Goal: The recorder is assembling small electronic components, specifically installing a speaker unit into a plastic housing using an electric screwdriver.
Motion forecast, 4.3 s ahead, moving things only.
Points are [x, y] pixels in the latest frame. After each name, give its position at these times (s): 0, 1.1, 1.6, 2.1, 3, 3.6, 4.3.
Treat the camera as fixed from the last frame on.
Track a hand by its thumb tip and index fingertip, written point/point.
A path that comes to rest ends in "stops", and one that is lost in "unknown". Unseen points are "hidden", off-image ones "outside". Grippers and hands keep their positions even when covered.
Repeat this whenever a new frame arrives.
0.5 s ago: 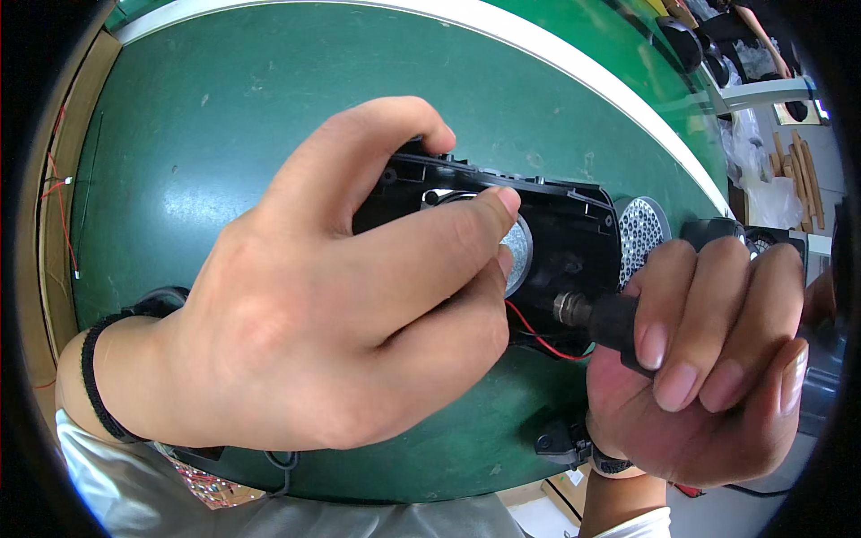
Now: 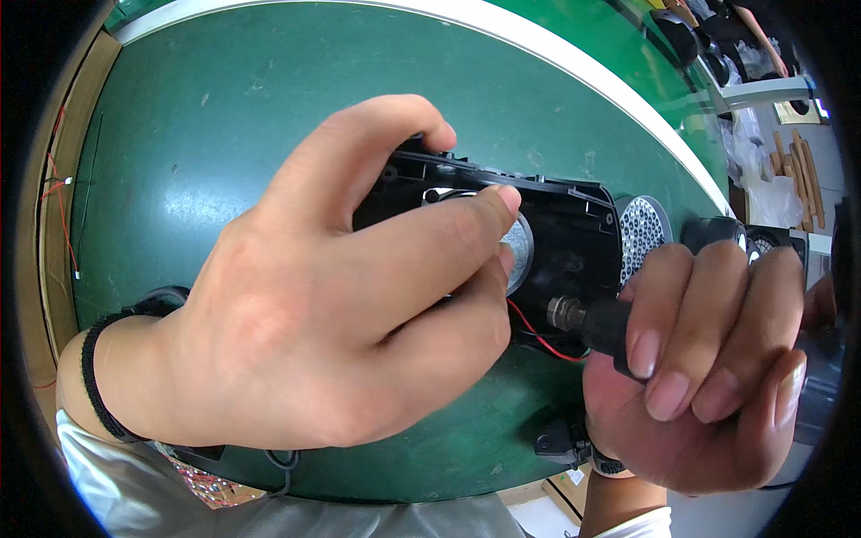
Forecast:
black plastic speaker housing: [518, 247] [532, 257] [521, 249] [520, 252] [498, 224] stops
black electric screwdriver: [638, 336] [649, 350] [635, 330] [643, 342] [714, 454] [700, 458] [694, 454]
left hand: [425, 325]/[475, 269] [436, 335]/[487, 275] [431, 336]/[472, 266] [434, 308]/[478, 276] [489, 388]/[491, 373] [466, 374]/[490, 370] [475, 380]/[490, 370]
right hand: [798, 363]/[723, 399] [813, 374]/[742, 415] [805, 357]/[736, 392] [820, 360]/[749, 399] unknown

